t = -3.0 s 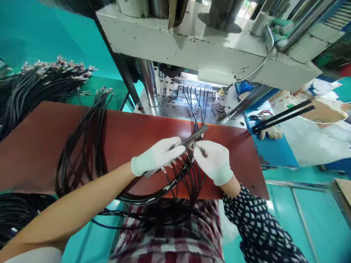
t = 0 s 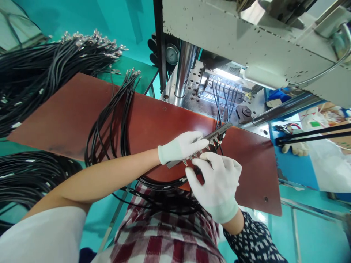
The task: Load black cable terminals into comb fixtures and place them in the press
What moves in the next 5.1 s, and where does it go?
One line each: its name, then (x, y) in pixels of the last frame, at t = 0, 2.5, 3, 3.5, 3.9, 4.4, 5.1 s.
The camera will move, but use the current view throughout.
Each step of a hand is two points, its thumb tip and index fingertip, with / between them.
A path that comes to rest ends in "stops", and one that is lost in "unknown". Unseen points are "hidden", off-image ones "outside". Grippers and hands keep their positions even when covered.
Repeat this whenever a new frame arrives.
metal comb fixture: (201, 144) (223, 150) stops
metal comb fixture: (224, 85) hidden (214, 107) (209, 119) (209, 121) (207, 118) (204, 118)
bundle of black cables with terminals: (180, 207) (219, 185) stops
bundle of black cables with terminals: (169, 185) (197, 159) (193, 160) (188, 160) (179, 153) (100, 133) hidden
left hand: (210, 141)/(197, 147) (228, 107)/(228, 114) unknown

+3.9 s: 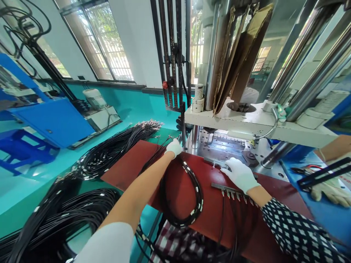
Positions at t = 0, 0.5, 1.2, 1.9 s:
bundle of black cables with terminals: (197, 201) (146, 173) hidden hidden
left hand: (185, 145)/(181, 143) (146, 121)/(146, 118) (212, 163)/(213, 162) (209, 162)/(211, 160)
right hand: (222, 167)/(226, 167) (221, 165)/(222, 165) (221, 162)/(220, 165) (243, 170)/(242, 168)

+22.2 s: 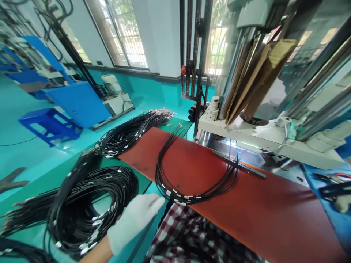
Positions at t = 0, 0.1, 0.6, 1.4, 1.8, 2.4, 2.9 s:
metal comb fixture: (244, 167) (244, 167) (244, 167) (244, 167) (244, 167) (226, 164) (207, 166)
bundle of black cables with terminals: (184, 198) (181, 195) (180, 198) (208, 253) (205, 245) (204, 244) (208, 242)
left hand: (164, 194)/(160, 202) (161, 166)/(157, 164) (161, 133)/(166, 135) (288, 219)/(281, 214) (243, 156)/(248, 164) (218, 164)/(216, 162) (204, 163)/(202, 174)

